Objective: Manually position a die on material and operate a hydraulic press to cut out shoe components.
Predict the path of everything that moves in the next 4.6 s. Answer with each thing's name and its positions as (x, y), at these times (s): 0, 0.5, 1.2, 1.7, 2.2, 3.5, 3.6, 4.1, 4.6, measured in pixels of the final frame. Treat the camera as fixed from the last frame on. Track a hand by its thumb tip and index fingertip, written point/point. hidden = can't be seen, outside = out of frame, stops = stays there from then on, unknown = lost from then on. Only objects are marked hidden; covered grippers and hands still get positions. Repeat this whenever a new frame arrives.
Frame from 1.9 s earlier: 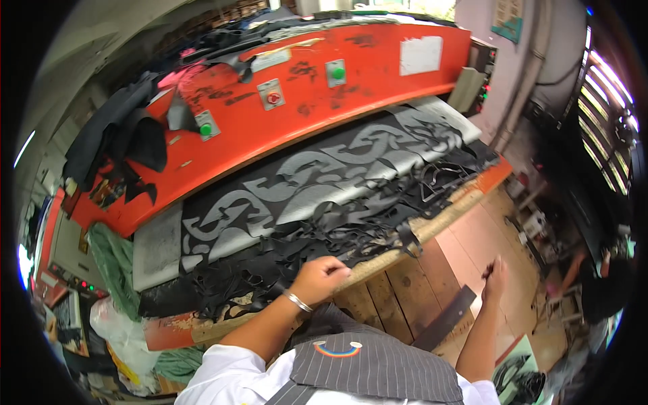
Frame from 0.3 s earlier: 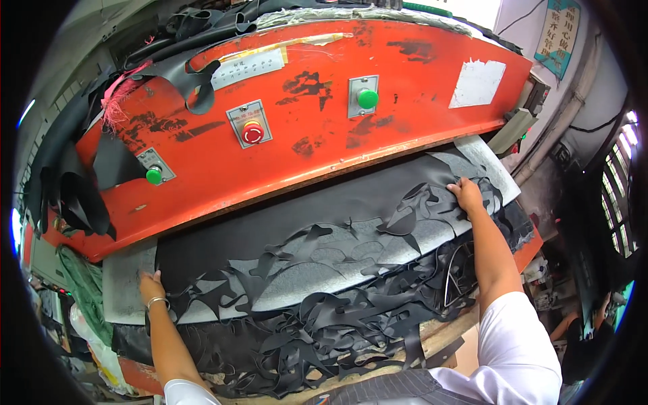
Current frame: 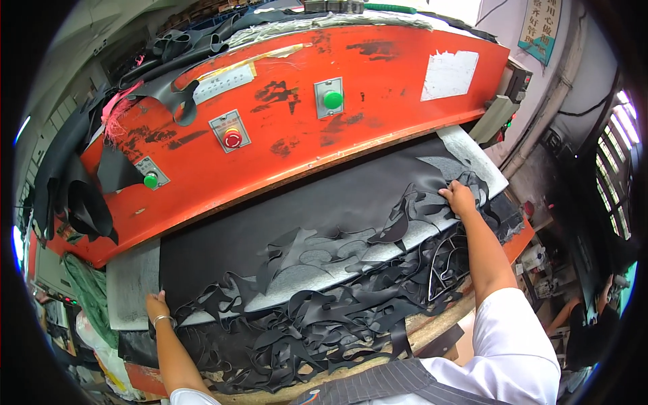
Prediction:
black leather sheet: (314, 221) (306, 219) (302, 231) stops
large curved metal cutting die: (446, 265) (446, 265) (446, 265) (465, 267) (489, 275) (178, 271) (178, 269) (181, 266) (181, 271)
left hand: (160, 292)/(156, 299) (167, 299)/(160, 303) (295, 360)/(286, 334) (270, 354)/(262, 337) (197, 354)/(195, 339) (170, 297)/(163, 289) (170, 296)/(164, 289) (166, 281)/(162, 274) (169, 287)/(164, 280)
right hand: (439, 191)/(450, 192) (481, 211)/(489, 213) (424, 308)/(414, 291) (465, 297)/(467, 270) (482, 298)/(492, 291) (187, 287)/(179, 290) (187, 287)/(179, 289) (190, 315)/(183, 285) (196, 318)/(186, 291)

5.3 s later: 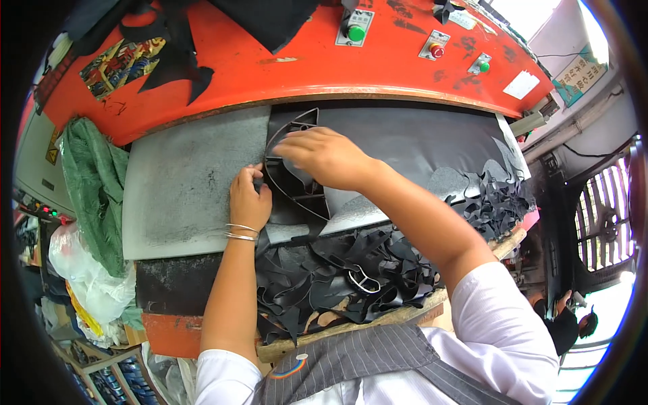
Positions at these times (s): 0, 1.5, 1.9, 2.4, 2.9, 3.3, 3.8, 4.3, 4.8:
left hand: (263, 185)/(257, 175) (269, 223)/(259, 222) (266, 221)/(258, 223) (263, 219)/(255, 219) (351, 207)/(344, 200) (509, 193)/(500, 192) (484, 246)/(473, 251) (381, 335)/(370, 338) (351, 337)/(340, 334)
right hand: (298, 173)/(282, 154) (328, 149)/(321, 142) (323, 149)/(317, 142) (358, 138)/(359, 132) (504, 113)/(503, 110) (555, 126)/(550, 129) (555, 141)/(553, 136) (507, 251)/(515, 234) (437, 315)/(439, 300)

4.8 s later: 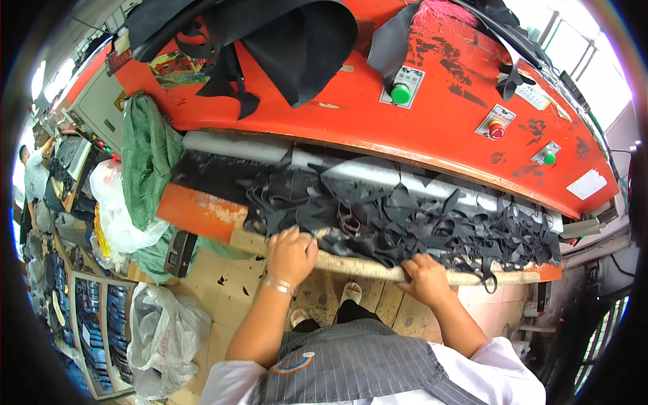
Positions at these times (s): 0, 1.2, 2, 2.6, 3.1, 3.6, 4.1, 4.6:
large curved metal cutting die: hidden (347, 112) (332, 141) (374, 124) (371, 118) (369, 116) (374, 121) (371, 121)
left hand: (313, 242)/(307, 240) (317, 152)/(311, 140) (313, 149)/(309, 147) (311, 148)/(309, 145) (321, 141)/(318, 128) (360, 146)/(355, 119) (361, 153)/(355, 115) (356, 154)/(351, 115)
right hand: (402, 282)/(408, 264) (357, 120)/(363, 117) (350, 168)/(354, 154) (383, 143)/(387, 133) (401, 125)/(400, 105) (399, 128)/(390, 118) (403, 132)/(395, 116) (403, 136)/(395, 118)

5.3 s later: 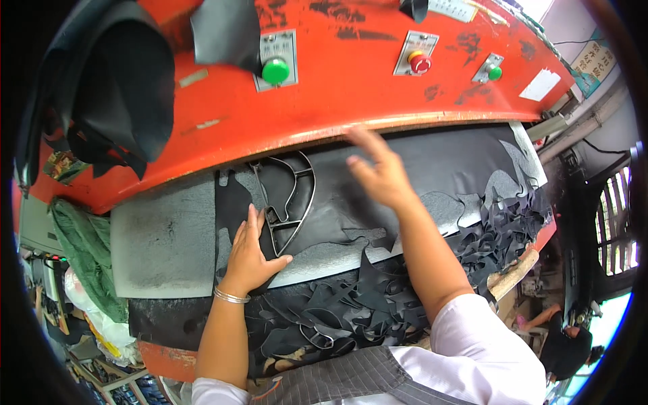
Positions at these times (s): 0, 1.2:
left hand: (284, 257)/(247, 206) (389, 391)/(383, 383)
right hand: (361, 160)/(356, 133) (419, 370)/(420, 360)

